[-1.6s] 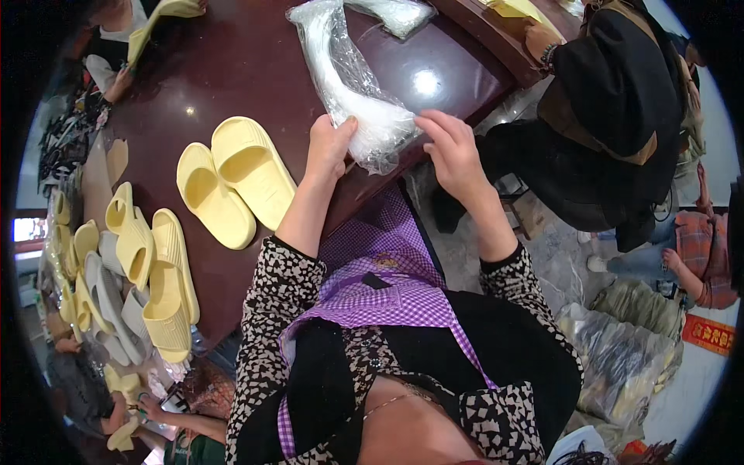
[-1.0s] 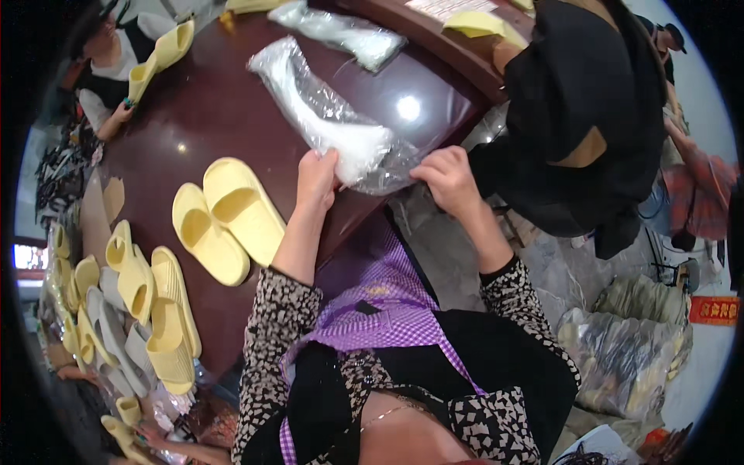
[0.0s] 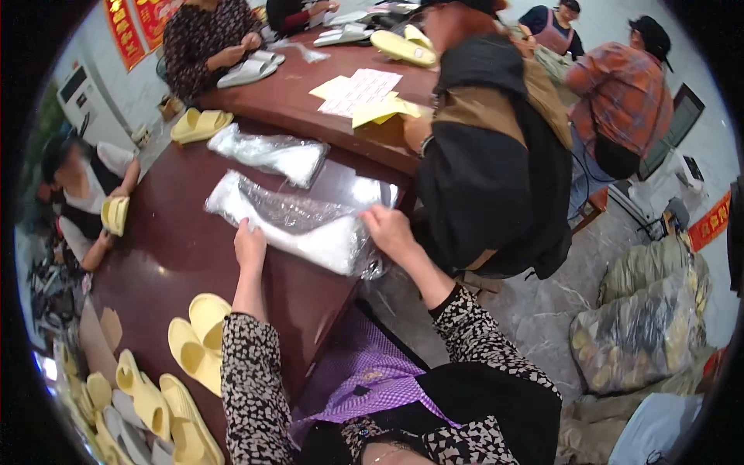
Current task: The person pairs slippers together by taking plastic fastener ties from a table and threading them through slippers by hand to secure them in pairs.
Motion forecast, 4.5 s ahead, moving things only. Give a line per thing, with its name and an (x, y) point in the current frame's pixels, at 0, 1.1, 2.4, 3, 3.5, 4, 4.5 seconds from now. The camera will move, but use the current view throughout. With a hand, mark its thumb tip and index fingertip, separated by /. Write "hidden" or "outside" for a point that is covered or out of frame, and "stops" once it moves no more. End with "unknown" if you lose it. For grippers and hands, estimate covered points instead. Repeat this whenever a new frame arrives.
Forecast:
left hand: (257, 227)/(244, 216) (333, 237)/(302, 214) (347, 260)/(340, 250) (339, 334)/(329, 316) (299, 394)/(293, 384) (254, 404)/(247, 392) (238, 377)/(230, 364)
right hand: (363, 215)/(370, 219) (385, 231)/(388, 232) (368, 255)/(360, 240) (366, 260)/(354, 240) (351, 253)/(350, 224) (369, 253)/(366, 245) (311, 295)/(305, 283)

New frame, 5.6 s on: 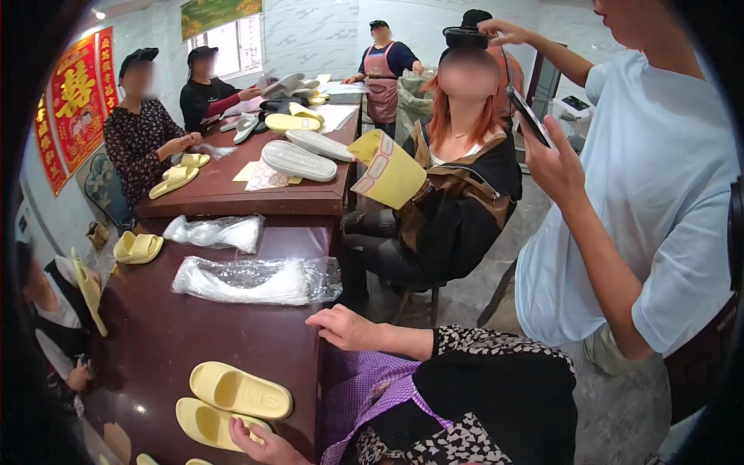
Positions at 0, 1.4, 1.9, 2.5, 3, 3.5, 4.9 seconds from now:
clear bag of white plastic ties: (256, 280) (256, 280) (256, 280) (256, 280) (252, 283) (242, 287) (253, 292)
left hand: (247, 426)/(234, 420) (249, 433)/(237, 426) (259, 446)/(246, 443) (244, 410)/(222, 403) (278, 371)/(265, 364) (292, 369)/(280, 362) (293, 311)/(277, 289)
right hand: (323, 334)/(309, 323) (322, 352)/(308, 343) (290, 346)/(281, 345) (304, 323)/(300, 318) (314, 282)/(315, 275) (300, 287)/(303, 285) (357, 271)/(363, 276)

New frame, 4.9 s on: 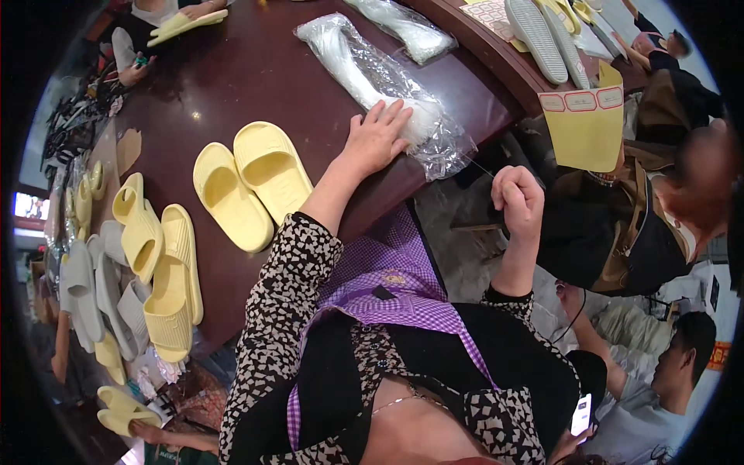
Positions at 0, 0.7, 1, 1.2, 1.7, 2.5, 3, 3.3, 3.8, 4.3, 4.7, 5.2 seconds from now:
thin plastic fastener tie: (481, 167) (499, 179) (566, 272) (522, 239) (321, 151) (305, 224) (289, 235) (291, 240) (301, 260) (261, 202) (259, 207) (272, 207)
left hand: (405, 143)/(409, 111) (403, 144)/(382, 95) (403, 141)/(382, 93) (407, 127)/(390, 91) (271, 209)/(286, 201) (300, 264)/(306, 266) (266, 251)/(270, 248) (264, 253)/(268, 249) (254, 258)/(262, 257) (236, 209)/(242, 209) (244, 220)/(251, 220) (253, 226)/(260, 225)
right hand: (505, 183)/(503, 192) (556, 211)/(550, 223) (631, 292)/(624, 291) (610, 261)/(601, 263) (403, 67)/(385, 87) (262, 173)/(250, 172) (316, 221)/(300, 219) (309, 219)/(301, 219) (316, 221)/(321, 220) (281, 192)/(284, 191) (278, 198)/(279, 196) (285, 187)/(282, 187)

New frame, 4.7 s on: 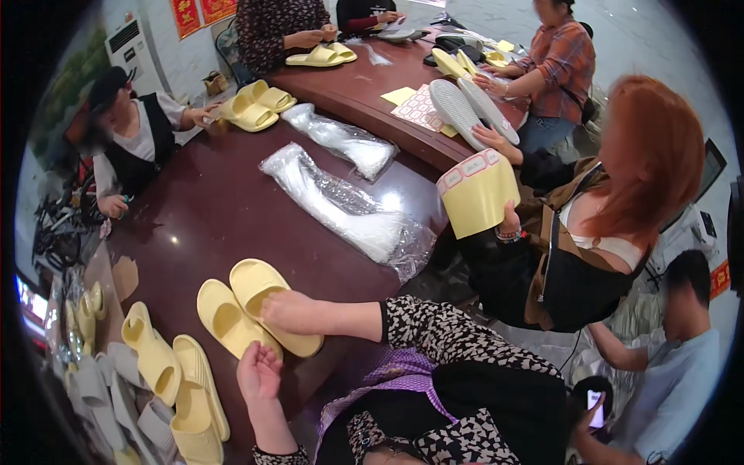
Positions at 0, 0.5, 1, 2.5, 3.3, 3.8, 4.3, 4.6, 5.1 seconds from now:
yellow slipper: (232, 321) (232, 321) (232, 321) (232, 321) (232, 321) (232, 321) (277, 346) (273, 348) (271, 350)
yellow slipper: (272, 305) (272, 305) (272, 305) (272, 305) (272, 305) (272, 305) (301, 330) (300, 332) (299, 336)
thin plastic fastener tie: (260, 331) (271, 331) (260, 323) hidden hidden (210, 295) (246, 273) (239, 277) (243, 286)
left hand: (249, 343)/(255, 343) (259, 347)/(264, 346) (249, 334)/(256, 331) (226, 326)/(229, 321) (243, 325)/(244, 325) (224, 325)/(218, 311) (242, 285)/(248, 280) (235, 284)/(245, 281) (237, 286)/(247, 287)
right hand: (274, 322)/(275, 320) (279, 312)/(276, 312) (277, 312)/(270, 310) (194, 277)/(194, 278) (212, 303)/(209, 302) (220, 290)/(219, 292) (248, 262)/(243, 263) (250, 274)/(246, 273) (251, 281)/(248, 278)

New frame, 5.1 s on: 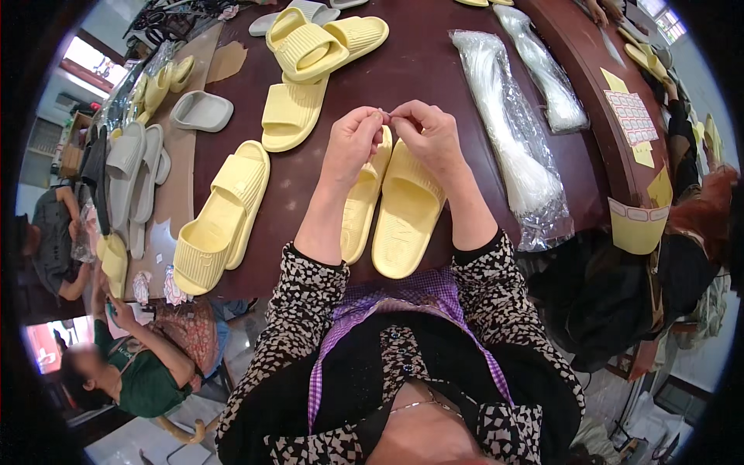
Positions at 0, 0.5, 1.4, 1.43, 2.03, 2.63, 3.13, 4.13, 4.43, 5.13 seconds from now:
yellow slipper: (362, 200) (374, 198) (376, 197) (375, 198) (362, 186) (419, 174) (612, 83) (581, 56) stops
yellow slipper: (408, 207) (414, 208) (421, 203) (421, 204) (419, 201) (464, 129) (639, 122) (625, 105) stops
thin plastic fastener tie: (387, 117) hidden hidden hidden (404, 114) hidden hidden hidden hidden hidden
yellow slipper: (208, 241) (208, 241) (208, 241) (208, 241) (208, 241) (208, 241) (208, 241) (305, 214) (332, 207) (360, 209)
yellow slipper: (246, 191) (246, 191) (246, 191) (246, 191) (246, 191) (246, 191) (246, 191) (398, 195) (424, 209) (458, 197)
left hand: (378, 114)/(388, 122) (375, 121)/(380, 128) (377, 124)/(376, 135) (377, 124)/(376, 135) (323, 127)/(328, 120) (334, 152)/(337, 147) (283, 177)/(268, 169) (358, 230)/(344, 208) (330, 216)/(300, 192) (323, 187)/(343, 155)
right hand: (398, 119)/(397, 114) (393, 124)/(393, 124) (399, 128)/(399, 129) (398, 128)/(398, 130) (417, 178)/(422, 174) (452, 152)/(459, 154) (617, 92)/(623, 85) (444, 167)/(436, 158) (476, 194)/(468, 180) (468, 109)/(472, 97)

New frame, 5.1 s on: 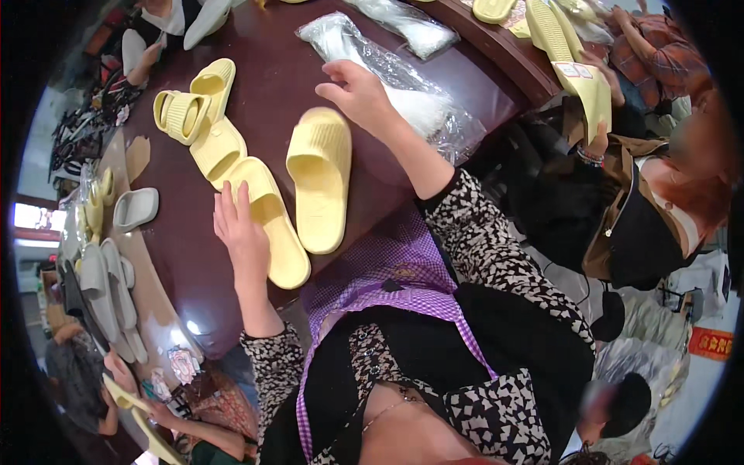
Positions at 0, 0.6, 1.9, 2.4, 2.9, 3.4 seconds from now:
clear bag of white plastic ties: (398, 87) (381, 89) (356, 69) (356, 70) (364, 76) (364, 76)
yellow slipper: (270, 223) (249, 211) stops
left hand: (243, 221)/(244, 186) (353, 222)/(351, 200) (385, 127)/(388, 92) stops
right hand: (323, 89)/(324, 77) (445, 138)/(444, 129) (408, 116)/(409, 117) (421, 129)/(424, 130) (452, 141)/(453, 139) (456, 144)/(455, 144)

